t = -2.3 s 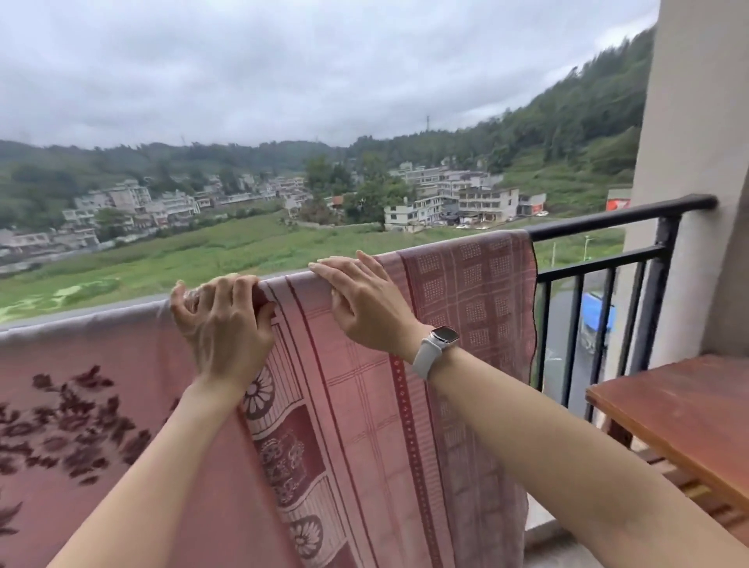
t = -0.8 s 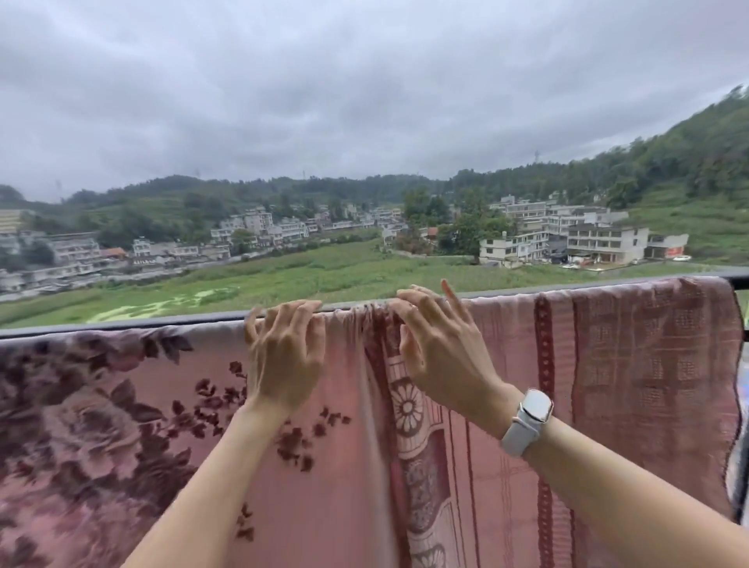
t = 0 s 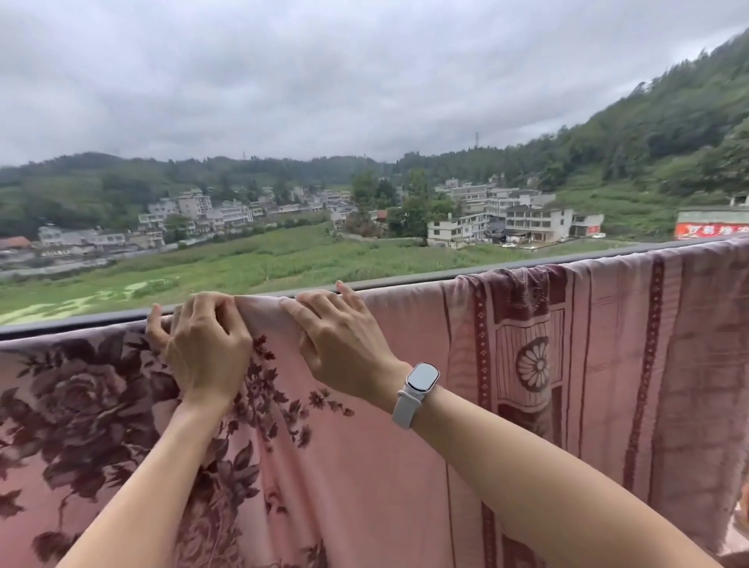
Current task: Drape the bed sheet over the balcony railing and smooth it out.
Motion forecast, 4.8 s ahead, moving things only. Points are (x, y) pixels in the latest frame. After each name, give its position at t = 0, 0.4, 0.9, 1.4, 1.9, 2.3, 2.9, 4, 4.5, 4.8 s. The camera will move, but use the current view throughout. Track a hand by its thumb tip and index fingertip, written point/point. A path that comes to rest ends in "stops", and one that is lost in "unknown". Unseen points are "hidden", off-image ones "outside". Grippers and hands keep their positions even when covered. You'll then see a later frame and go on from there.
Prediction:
pink floral bed sheet: (339, 439) (350, 427) (387, 420) (423, 406) (486, 376) (503, 385) (458, 401) (138, 474) (5, 486) outside
left hand: (225, 301)/(230, 308) (369, 306)/(366, 287) (370, 298)/(348, 300) (472, 285)/(456, 278) (553, 278)/(533, 269) (542, 281)/(519, 275) (478, 293)/(457, 286) (92, 334)/(108, 331) outside outside
right hand: (306, 332)/(290, 298) (411, 293)/(398, 274) (539, 283)/(530, 264) (629, 255)/(617, 246) (725, 237)/(709, 246) outside (664, 231)/(653, 253) (161, 347)/(165, 315) outside outside

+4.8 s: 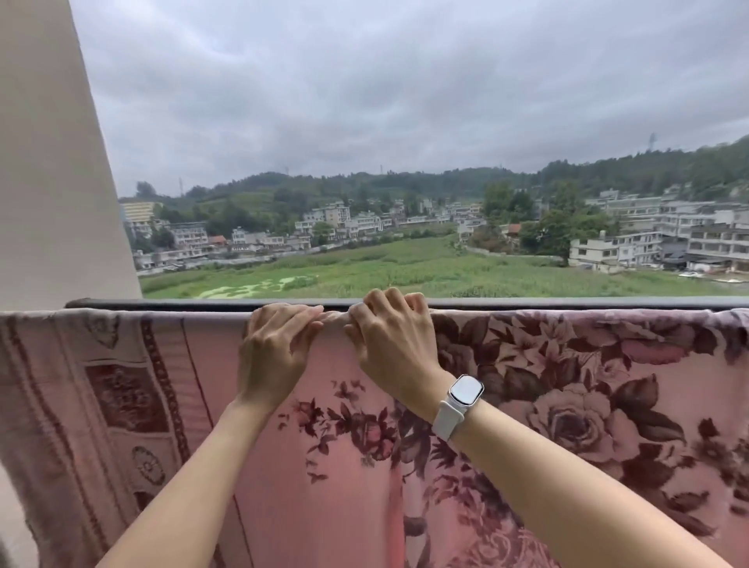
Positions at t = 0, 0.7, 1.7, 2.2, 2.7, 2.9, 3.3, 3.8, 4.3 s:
pink floral bed sheet: (398, 445) (237, 424) (71, 407) (30, 385) outside outside outside outside outside
left hand: (320, 321)/(317, 314) (164, 311)/(175, 310) outside outside outside outside outside outside outside
right hand: (353, 325)/(359, 317) (200, 330)/(207, 323) outside/(9, 309) outside outside outside outside outside outside

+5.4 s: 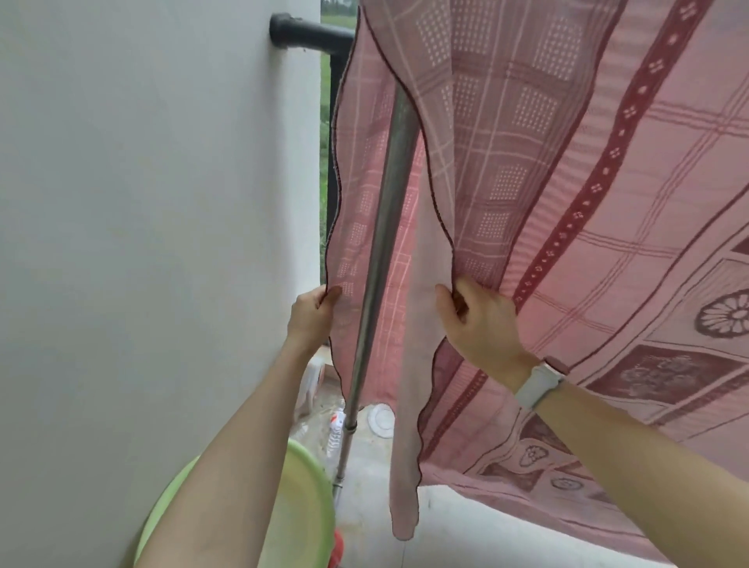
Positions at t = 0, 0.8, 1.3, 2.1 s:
pink floral bed sheet: (544, 258) (541, 263) (546, 260) (606, 263)
left hand: (337, 285)/(337, 309) (329, 213)/(336, 212) (349, 97)/(362, 127) outside
right hand: (445, 284)/(460, 310) (367, 294)/(382, 309) (387, 242)/(363, 226) outside

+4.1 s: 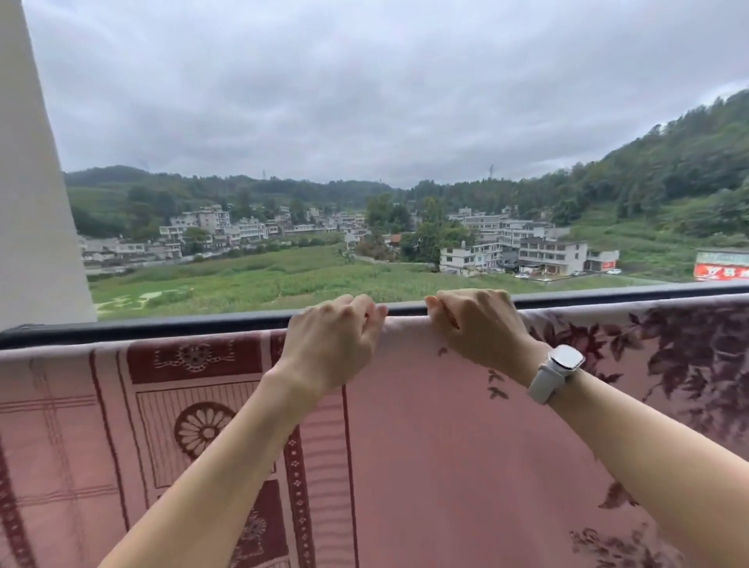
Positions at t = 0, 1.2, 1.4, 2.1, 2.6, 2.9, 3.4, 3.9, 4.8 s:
pink floral bed sheet: (410, 445) outside outside outside outside outside outside outside outside
left hand: (382, 301)/(371, 312) outside/(744, 308) outside outside outside outside outside outside outside
right hand: (429, 293)/(451, 324) outside outside outside outside outside outside outside outside

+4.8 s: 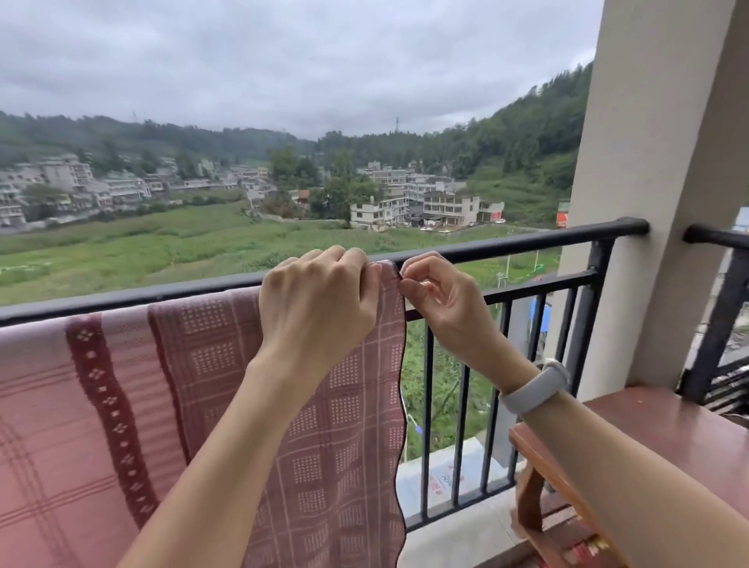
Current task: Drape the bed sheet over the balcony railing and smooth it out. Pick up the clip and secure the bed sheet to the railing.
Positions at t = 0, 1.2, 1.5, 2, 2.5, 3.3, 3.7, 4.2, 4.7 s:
pink floral bed sheet: (211, 427) outside outside outside outside outside (186, 562) outside outside
left hand: (375, 262)/(358, 280) (365, 403)/(354, 399) (377, 419)/(367, 413) (388, 422)/(382, 419) (383, 411)/(376, 404) (406, 386)/(400, 387) (430, 434)/(409, 411) (624, 555)/(597, 516) outside
right hand: (393, 285)/(394, 283) (376, 345)/(362, 330) (361, 369)/(364, 374) (374, 364)/(372, 361) (373, 413)/(374, 416) (391, 412)/(404, 417) (422, 417)/(402, 400) outside/(676, 559) outside

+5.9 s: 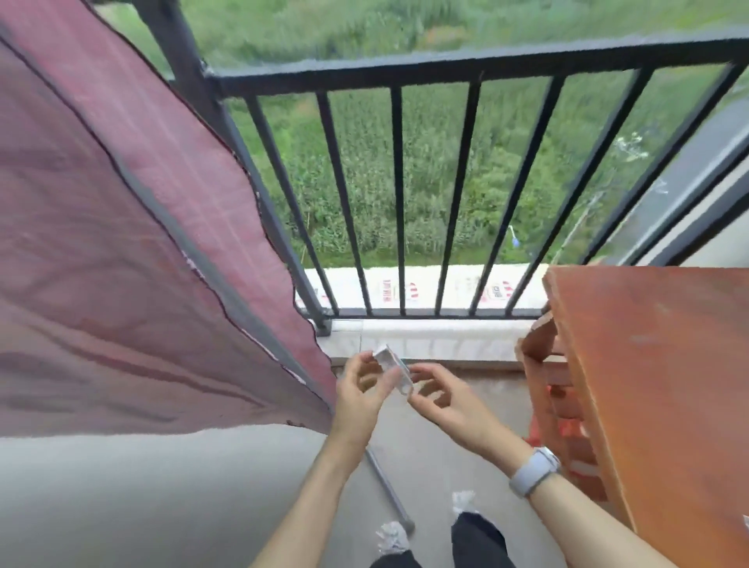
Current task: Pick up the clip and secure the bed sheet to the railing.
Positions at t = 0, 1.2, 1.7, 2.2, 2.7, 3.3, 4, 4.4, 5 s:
pink floral bed sheet: (129, 269) outside outside outside outside (321, 394) (321, 394) (321, 394) (82, 314)
white plastic clip: (393, 369) (240, 121) (267, 138) (255, 165) (270, 229) (234, 238) stops
white plastic clip: outside outside outside outside outside outside outside (739, 511) (451, 344)
left hand: (397, 367)/(390, 358) (169, 200)/(177, 197) (191, 213)/(204, 217) (147, 160)/(159, 210) (176, 148)/(166, 226) (221, 271)/(212, 257) (624, 483)/(625, 440) (623, 488)/(625, 449) (387, 401)/(378, 395)
right hand: (406, 395)/(404, 371) (241, 159)/(241, 183) (262, 173)/(217, 205) (262, 196)/(259, 218) (296, 243)/(313, 239) (311, 268)/(297, 214) (730, 529)/(746, 520) (726, 503)/(740, 503) (447, 348)/(442, 331)

